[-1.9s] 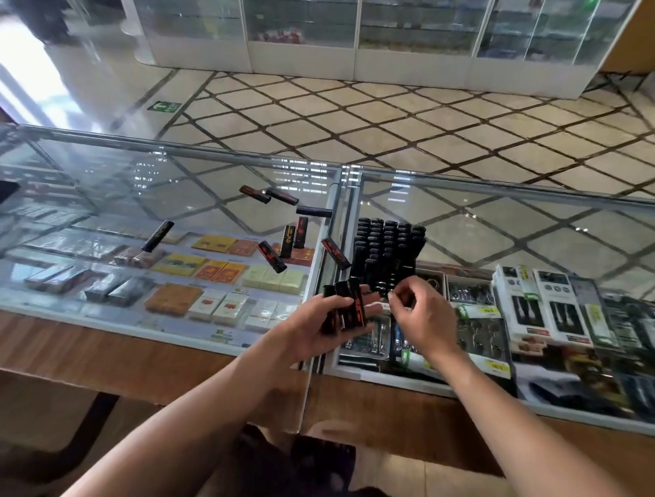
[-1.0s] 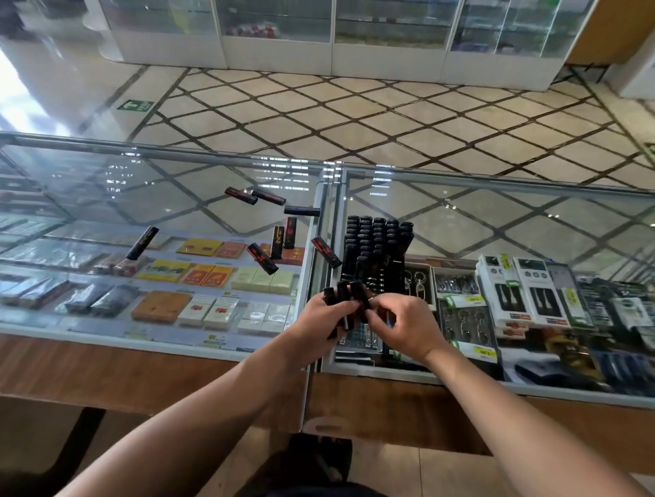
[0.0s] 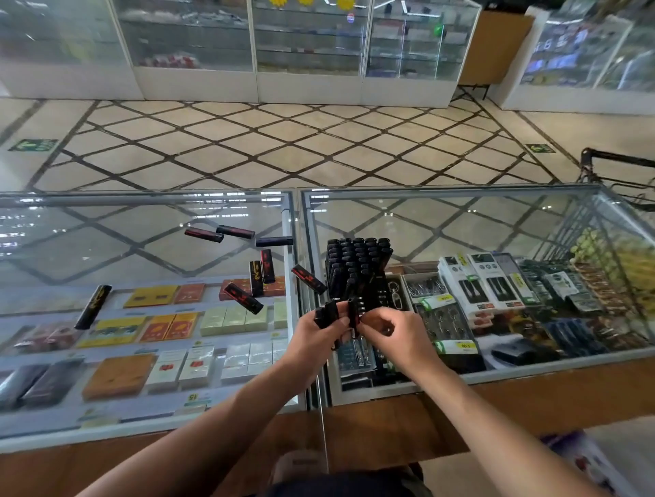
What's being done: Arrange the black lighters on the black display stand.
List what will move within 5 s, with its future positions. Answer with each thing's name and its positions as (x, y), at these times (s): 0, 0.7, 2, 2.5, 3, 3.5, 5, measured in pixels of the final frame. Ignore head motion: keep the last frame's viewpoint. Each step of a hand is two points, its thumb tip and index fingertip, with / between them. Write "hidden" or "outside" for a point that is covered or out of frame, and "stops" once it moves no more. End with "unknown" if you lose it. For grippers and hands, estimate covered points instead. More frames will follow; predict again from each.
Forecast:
black lighter with red print: (353, 314) (373, 286) (366, 291) hidden hidden hidden hidden
black lighter with red print: (333, 313) (328, 317) (333, 321) (335, 323) (342, 318) (352, 309) (386, 266)
left hand: (347, 320)/(356, 307) (339, 313)/(347, 305) (333, 332)/(354, 308) (336, 336)/(359, 322) (358, 329)/(365, 323) (350, 325)/(363, 320) (348, 324)/(359, 315)
right hand: (357, 328)/(361, 321) (375, 294)/(375, 286) (371, 297)/(373, 296) (342, 310)/(342, 304) (346, 308)/(346, 310) (353, 310)/(357, 312) (389, 266)/(392, 262)

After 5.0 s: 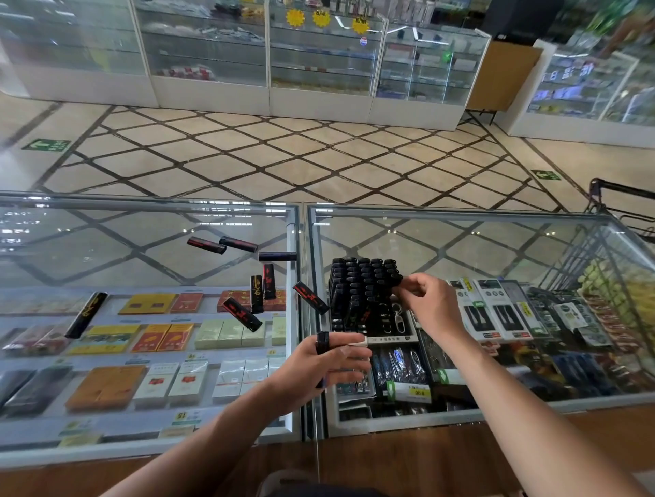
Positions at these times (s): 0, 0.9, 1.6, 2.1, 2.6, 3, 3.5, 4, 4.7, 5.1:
black lighter with red print: (322, 351) (325, 356) (338, 338) (393, 295) (395, 294) (393, 293) hidden hidden hidden hidden
black lighter with gold print: (257, 293) (257, 293) (257, 293) (257, 293) (257, 293) (257, 293) (257, 293) (258, 308) (258, 307) (266, 305)
black lighter with red print: (269, 281) (269, 281) (269, 281) (269, 281) (269, 281) (269, 281) (269, 281) (264, 285) (265, 299) (270, 298)
black lighter with red print: (243, 314) (243, 314) (243, 314) (243, 314) (243, 314) (243, 314) (243, 314) (247, 322) (257, 310) (263, 311)
left hand: (350, 348)/(362, 339) (357, 359)/(366, 354) (356, 359)/(371, 354) (322, 351)/(341, 330) (325, 354)/(342, 329) (325, 353)/(343, 327) (264, 311)/(302, 290) (243, 320)/(280, 280) (251, 314)/(269, 288) (258, 307)/(267, 288)
right hand: (394, 289)/(398, 284) (323, 332)/(321, 332) (346, 330)/(343, 313) (404, 294)/(405, 280) (403, 297)/(403, 286) (401, 298)/(401, 287) (405, 311)/(414, 295) (404, 320)/(408, 304) (404, 321)/(407, 307) (399, 326)/(396, 317)

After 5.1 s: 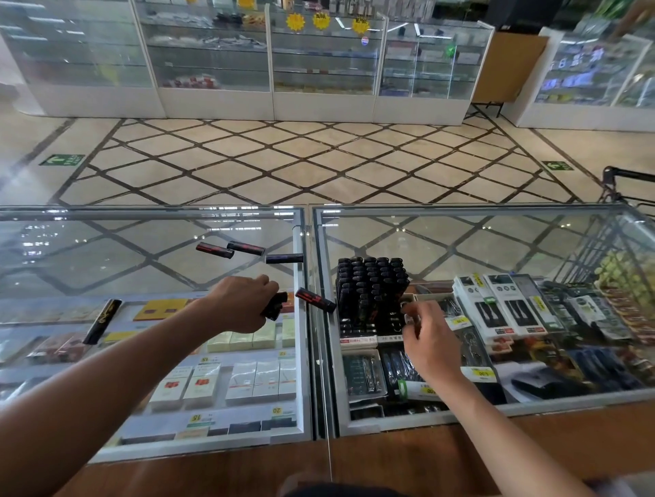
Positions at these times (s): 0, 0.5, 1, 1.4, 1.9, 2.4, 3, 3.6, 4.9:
black lighter with gold print: (272, 306) (280, 289) (324, 338) (348, 342) (344, 338) (335, 334) (332, 341) (331, 343) (335, 337)
black lighter with red print: (277, 299) (285, 286) (342, 339) (366, 341) (376, 334) (408, 302) (403, 294) (400, 300) hidden
black lighter with red print: (269, 313) (274, 294) (333, 336) (357, 343) (355, 339) (341, 333) (337, 342) (337, 346) (352, 333)
left hand: (267, 309)/(275, 290) (282, 299)/(277, 301) (338, 349)/(351, 333) (365, 366)/(371, 355) (367, 360)/(371, 347) (361, 348)/(361, 339) (349, 351)/(359, 340) (349, 347)/(362, 339) (353, 351)/(366, 342)
right hand: (408, 324)/(404, 315) (404, 323)/(397, 320) (406, 320)/(400, 318) (374, 343)/(371, 328) (376, 337)/(382, 334) (402, 312)/(406, 317) (404, 301)/(407, 298) (402, 302)/(407, 300) (370, 318)/(369, 317)

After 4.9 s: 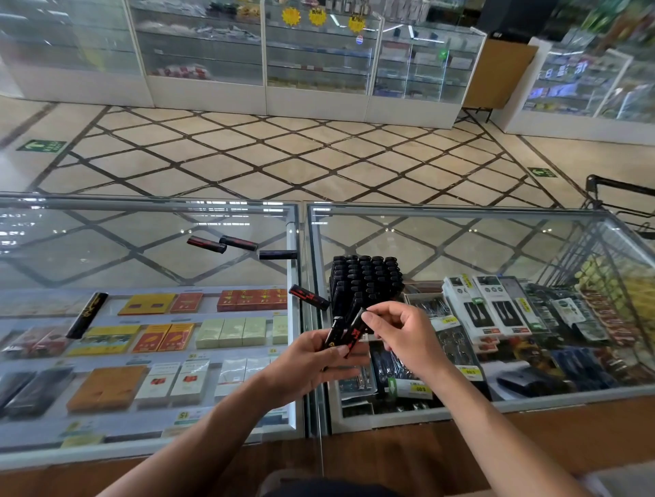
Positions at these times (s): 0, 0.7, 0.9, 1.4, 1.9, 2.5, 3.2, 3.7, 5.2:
black lighter with gold print: (334, 334) (331, 337) (330, 337) (330, 336) (330, 338) (332, 339) (340, 349) (378, 329) (389, 293)
black lighter with red print: (355, 330) (399, 296) (407, 293) (401, 296) (397, 299) hidden hidden hidden hidden
left hand: (347, 349)/(359, 339) (347, 343)/(358, 332) (345, 342)/(357, 332) (344, 343)/(356, 333) (342, 349)/(355, 332) (335, 362)/(360, 338) (351, 370)/(365, 347) (347, 359)/(363, 336) (335, 355)/(345, 323)
right hand: (365, 316)/(364, 315) (401, 301)/(404, 297) (409, 303)/(413, 292) (403, 307)/(406, 294) (396, 304)/(402, 300) (368, 325)/(375, 330) (347, 333)/(351, 338) (394, 319)/(387, 306) (390, 294)/(388, 286)

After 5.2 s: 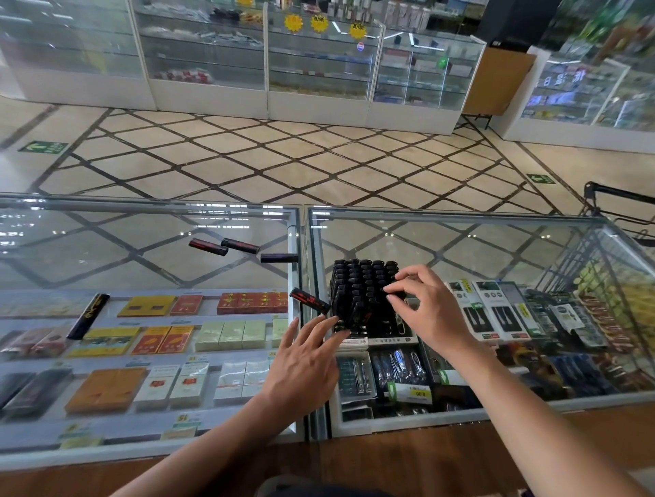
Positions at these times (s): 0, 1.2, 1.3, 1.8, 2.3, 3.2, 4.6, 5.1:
black lighter with red print: (310, 301) (281, 271) (284, 271) (276, 290) (276, 291) (287, 298) (306, 358) (292, 330)
black lighter with blue print: (279, 257) (287, 256) (289, 258) (290, 282) (286, 281) (309, 284) (362, 296) (335, 285)
black lighter with red print: (241, 246) (250, 238) (264, 237) hidden hidden hidden (321, 341) (302, 325)
left hand: (335, 358)/(345, 327) (299, 277)/(277, 230) (303, 277)/(287, 232) (290, 264)/(282, 264) (289, 299)/(286, 256) (290, 299)/(287, 291) (327, 354)/(347, 337) (311, 326)/(320, 302)
right hand: (391, 298)/(389, 290) (408, 318)/(413, 303) (408, 319)/(413, 304) (406, 320)/(408, 306) (409, 319)/(410, 306) (372, 338)/(394, 306) (373, 294)/(368, 276) (344, 280)/(341, 270)

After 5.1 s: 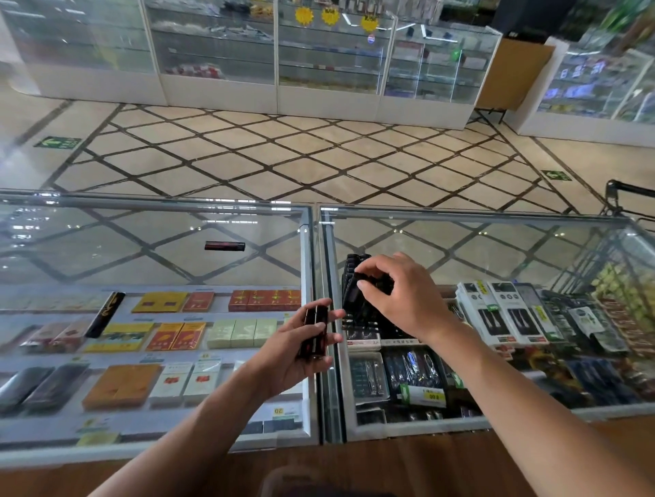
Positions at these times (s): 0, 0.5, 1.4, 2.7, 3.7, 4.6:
black lighter with red print: (308, 333) (305, 334) (316, 336) (331, 340) (330, 339) (335, 341)
black lighter with red print: (320, 330) (319, 329) (343, 317) (421, 294) (409, 303) hidden
left hand: (326, 328)/(335, 304) (321, 330)/(333, 304) (338, 335)/(348, 320) (348, 346)/(353, 338) (345, 344)/(351, 337) (350, 343)/(361, 341)
right hand: (360, 283)/(358, 272) (358, 300)/(358, 289) (357, 303)/(351, 305) (432, 293)/(433, 284) (417, 307)/(418, 298) (375, 321)/(373, 319)

